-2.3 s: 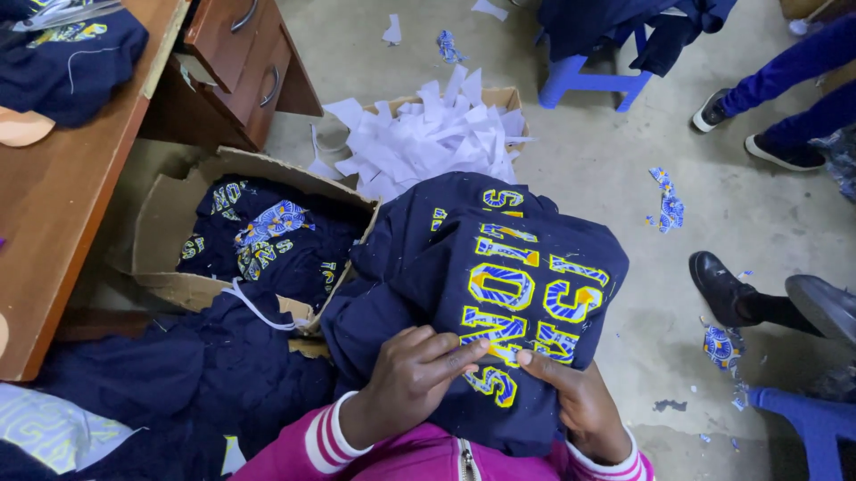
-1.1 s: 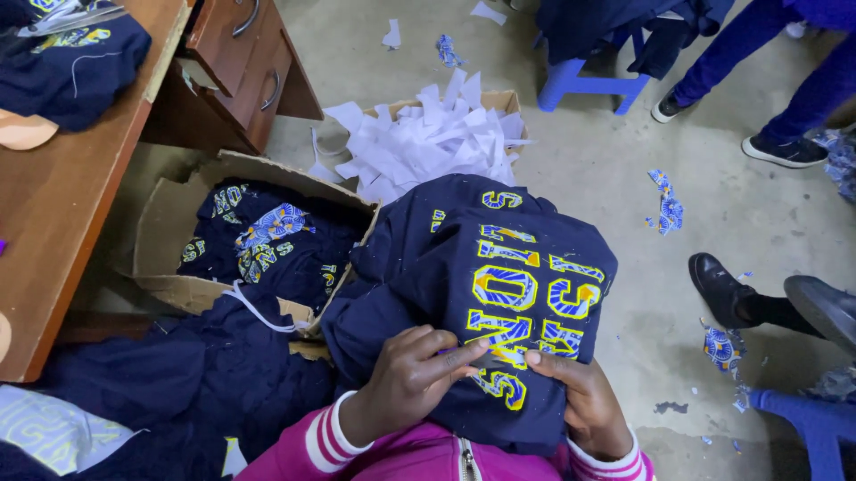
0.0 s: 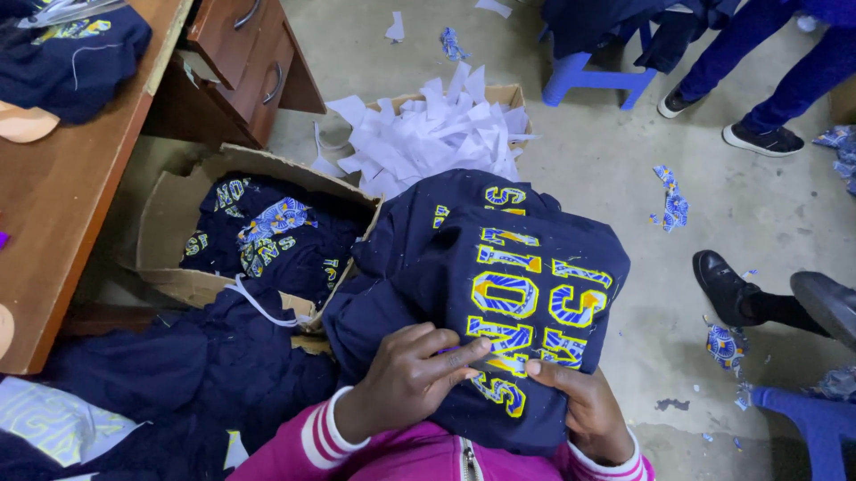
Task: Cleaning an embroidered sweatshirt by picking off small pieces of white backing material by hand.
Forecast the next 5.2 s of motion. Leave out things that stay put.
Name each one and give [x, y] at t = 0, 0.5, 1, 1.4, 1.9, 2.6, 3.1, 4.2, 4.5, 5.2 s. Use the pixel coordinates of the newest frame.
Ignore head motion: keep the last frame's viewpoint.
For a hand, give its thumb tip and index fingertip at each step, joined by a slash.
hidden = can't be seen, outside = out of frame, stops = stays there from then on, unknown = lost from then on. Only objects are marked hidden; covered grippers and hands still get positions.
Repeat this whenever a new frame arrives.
small purple thread snips: [475, 359] [471, 358] [474, 359] [475, 355] [495, 361] [495, 355] [487, 376] [491, 373] [497, 374] [482, 327]
left hand: [473, 369]/[487, 345] [470, 367]/[485, 343] [474, 364]/[488, 346] [475, 363]/[489, 340] [492, 376]/[506, 351] [490, 366]/[503, 345] [488, 385]/[496, 360] [490, 380]/[502, 358] [491, 379]/[508, 361] [483, 335]/[491, 307]
right hand: [527, 362]/[521, 319] [523, 367]/[519, 319] [520, 370]/[520, 316] [524, 366]/[523, 314] [528, 348]/[527, 304] [534, 340]/[523, 306] [549, 326]/[525, 304] [546, 331]/[529, 305] [547, 330]/[526, 306] [505, 387]/[497, 348]

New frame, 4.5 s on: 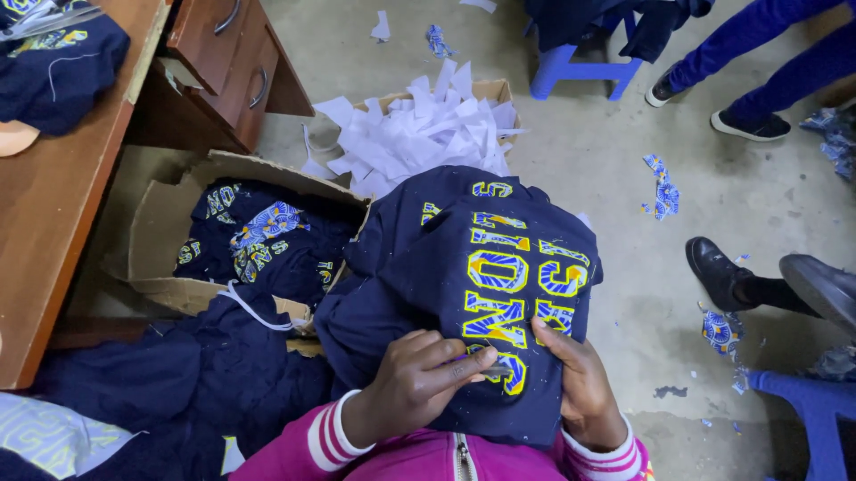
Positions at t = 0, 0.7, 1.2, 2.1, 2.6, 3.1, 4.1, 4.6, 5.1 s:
navy sweatshirt with embroidered lettering: [507, 279] [493, 285] [512, 272] [514, 274] [514, 274] [512, 274] [512, 275] [485, 281] [496, 285]
small purple thread snips: [484, 367] [470, 322] [466, 395] [456, 360] [460, 359] [460, 359] [467, 360] [489, 374] [459, 339]
left hand: [479, 373]/[494, 354] [472, 330]/[478, 301] [466, 405]/[478, 378] [458, 370]/[462, 347] [459, 368]/[471, 344] [458, 365]/[470, 348] [463, 367]/[475, 347] [487, 385]/[501, 361] [460, 349]/[463, 321]
right hand: [534, 322]/[515, 299] [497, 380]/[488, 343] [548, 352]/[519, 325] [551, 355]/[528, 326] [551, 355]/[526, 328] [550, 354]/[525, 329] [537, 366]/[518, 328] [512, 337]/[492, 304] [518, 342]/[502, 312]

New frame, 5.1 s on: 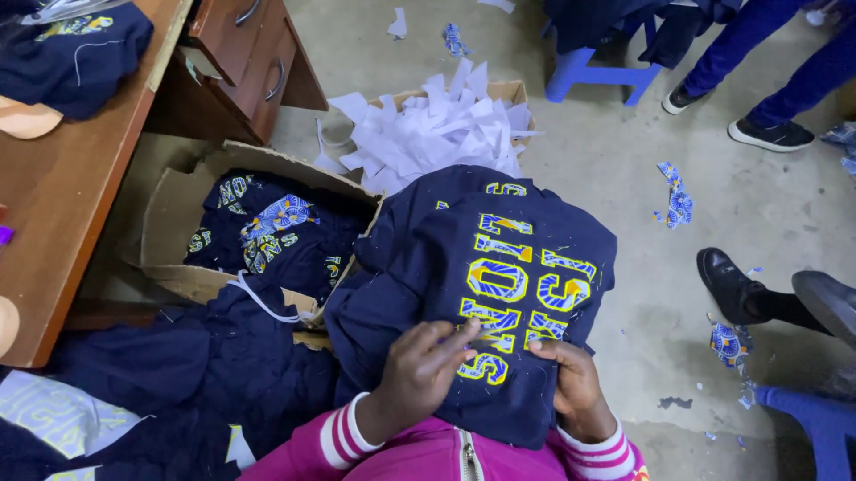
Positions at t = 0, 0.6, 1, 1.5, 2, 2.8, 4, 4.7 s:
navy sweatshirt with embroidered lettering: [508, 287] [515, 291] [515, 294] [515, 302] [514, 309] [499, 286] [505, 317] [521, 323]
small purple thread snips: [471, 339] [473, 344] [482, 346] [466, 341] [462, 341] [495, 350] [447, 315] [455, 352]
left hand: [471, 349]/[476, 321] [476, 352]/[481, 327] [478, 350]/[485, 331] [464, 346]/[470, 322] [461, 346]/[475, 325] [489, 358]/[504, 335] [452, 321]/[456, 286] [468, 364]/[459, 331]
right hand: [529, 345]/[513, 314] [534, 354]/[521, 315] [536, 356]/[520, 314] [542, 373]/[516, 310] [545, 375]/[508, 315] [563, 303]/[541, 275] [515, 331]/[503, 294] [519, 361]/[512, 338]

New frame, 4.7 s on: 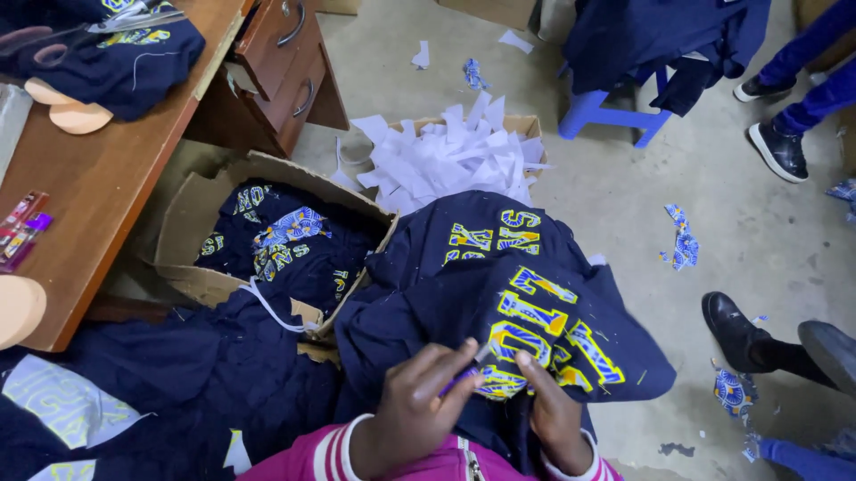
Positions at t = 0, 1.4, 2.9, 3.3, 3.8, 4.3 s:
small purple thread snips: [471, 367] [472, 358] [480, 360] [475, 354] [480, 350] [486, 342]
left hand: [482, 381]/[476, 347] [475, 369]/[471, 339] [480, 369]/[476, 345] [473, 364]/[467, 339] [479, 360]/[476, 335] [489, 350]/[498, 327]
right hand: [527, 385]/[521, 361] [521, 369]/[531, 334] [523, 393]/[514, 367] [522, 385]/[519, 357] [518, 397]/[513, 375] [540, 393]/[534, 371]

